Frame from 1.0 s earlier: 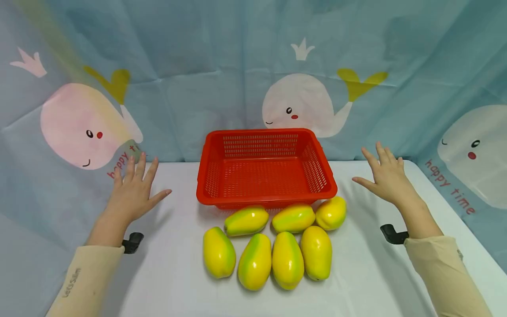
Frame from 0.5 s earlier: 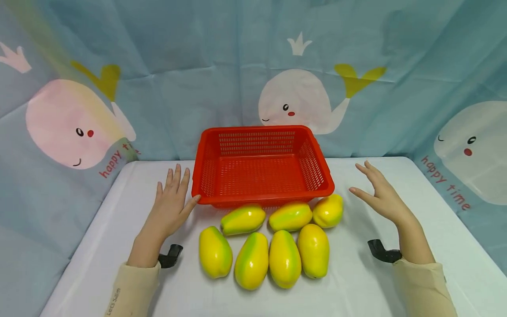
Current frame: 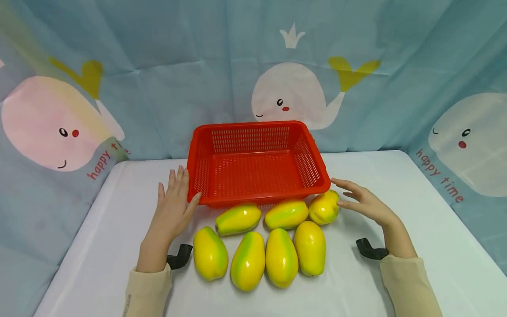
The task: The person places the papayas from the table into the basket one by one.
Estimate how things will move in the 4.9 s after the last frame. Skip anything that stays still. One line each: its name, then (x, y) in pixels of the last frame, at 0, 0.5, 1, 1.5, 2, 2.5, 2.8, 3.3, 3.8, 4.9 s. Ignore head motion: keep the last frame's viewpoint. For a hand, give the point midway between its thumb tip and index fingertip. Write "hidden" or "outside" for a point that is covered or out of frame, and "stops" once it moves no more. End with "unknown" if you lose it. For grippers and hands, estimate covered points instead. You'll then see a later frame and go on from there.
yellow-green papaya: (324, 208) (325, 209) (327, 209) (327, 208) (331, 207) (337, 203) (340, 201) (348, 197) (353, 192) (357, 184)
right hand: (331, 193) (325, 202) (327, 206) (326, 208) (329, 207) (335, 203) (338, 200) (348, 196) (352, 191) (358, 184)

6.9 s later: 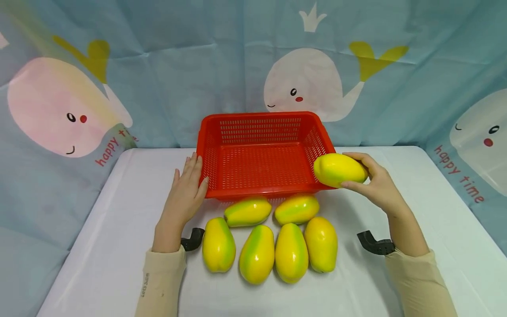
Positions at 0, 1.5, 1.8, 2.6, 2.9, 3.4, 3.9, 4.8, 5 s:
yellow-green papaya: (340, 170) (292, 164) (290, 169) (281, 175) (281, 174) (282, 175) (284, 174) (291, 178) (291, 178)
right hand: (339, 168) (288, 164) (285, 170) (276, 174) (277, 175) (278, 175) (278, 172) (297, 174) (309, 180)

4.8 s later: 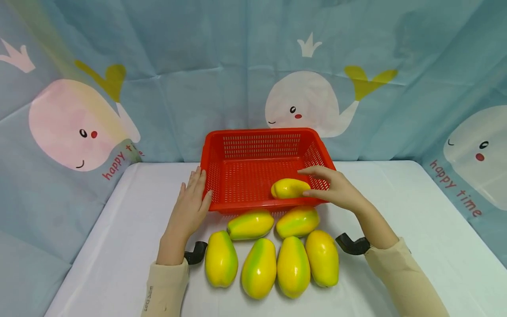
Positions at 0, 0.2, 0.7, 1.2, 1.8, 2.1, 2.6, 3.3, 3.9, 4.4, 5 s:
right hand: (297, 185) (309, 191) (326, 215) (328, 232) (322, 240) (320, 243) (324, 244) (324, 249) (322, 257) stops

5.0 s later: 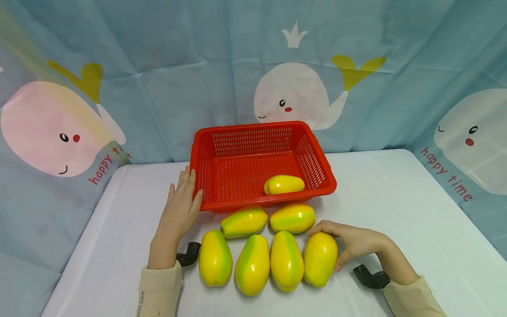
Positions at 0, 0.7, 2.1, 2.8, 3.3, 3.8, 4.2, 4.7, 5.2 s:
yellow-green papaya: (320, 259) (329, 254) (329, 223) (330, 212) (319, 199) (304, 186) (289, 180) (265, 180) (252, 176)
right hand: (317, 254) (326, 250) (331, 220) (333, 211) (322, 197) (307, 184) (291, 177) (265, 176) (251, 173)

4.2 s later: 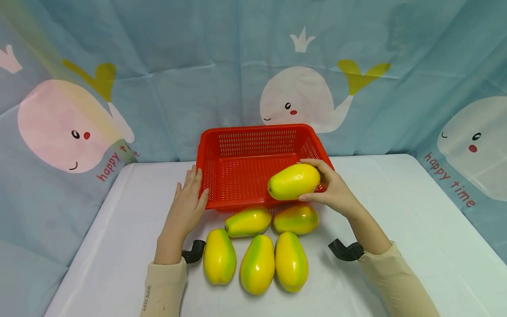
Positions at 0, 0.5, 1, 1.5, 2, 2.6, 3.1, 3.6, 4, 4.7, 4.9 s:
yellow-green papaya: (294, 181) (270, 181) (257, 177) (252, 182) (248, 186) (241, 190) stops
right hand: (296, 179) (270, 177) (256, 174) (250, 180) (246, 183) (248, 183) (251, 177) (277, 180) (299, 198) (315, 217) (320, 214)

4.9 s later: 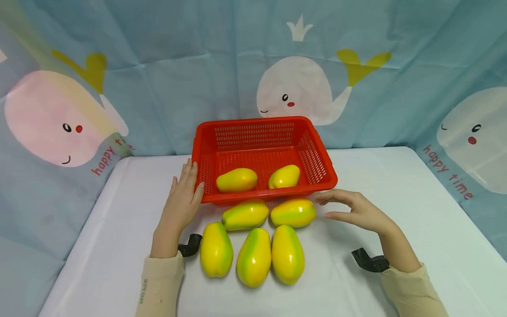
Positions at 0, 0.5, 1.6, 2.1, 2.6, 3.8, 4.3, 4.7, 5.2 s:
yellow-green papaya: (293, 213) (293, 213) (293, 212) (294, 211) (295, 211) (294, 213) (297, 212) (302, 202) (306, 196)
right hand: (317, 209) (307, 209) (298, 208) (299, 207) (299, 206) (299, 212) (303, 210) (310, 202) (313, 197)

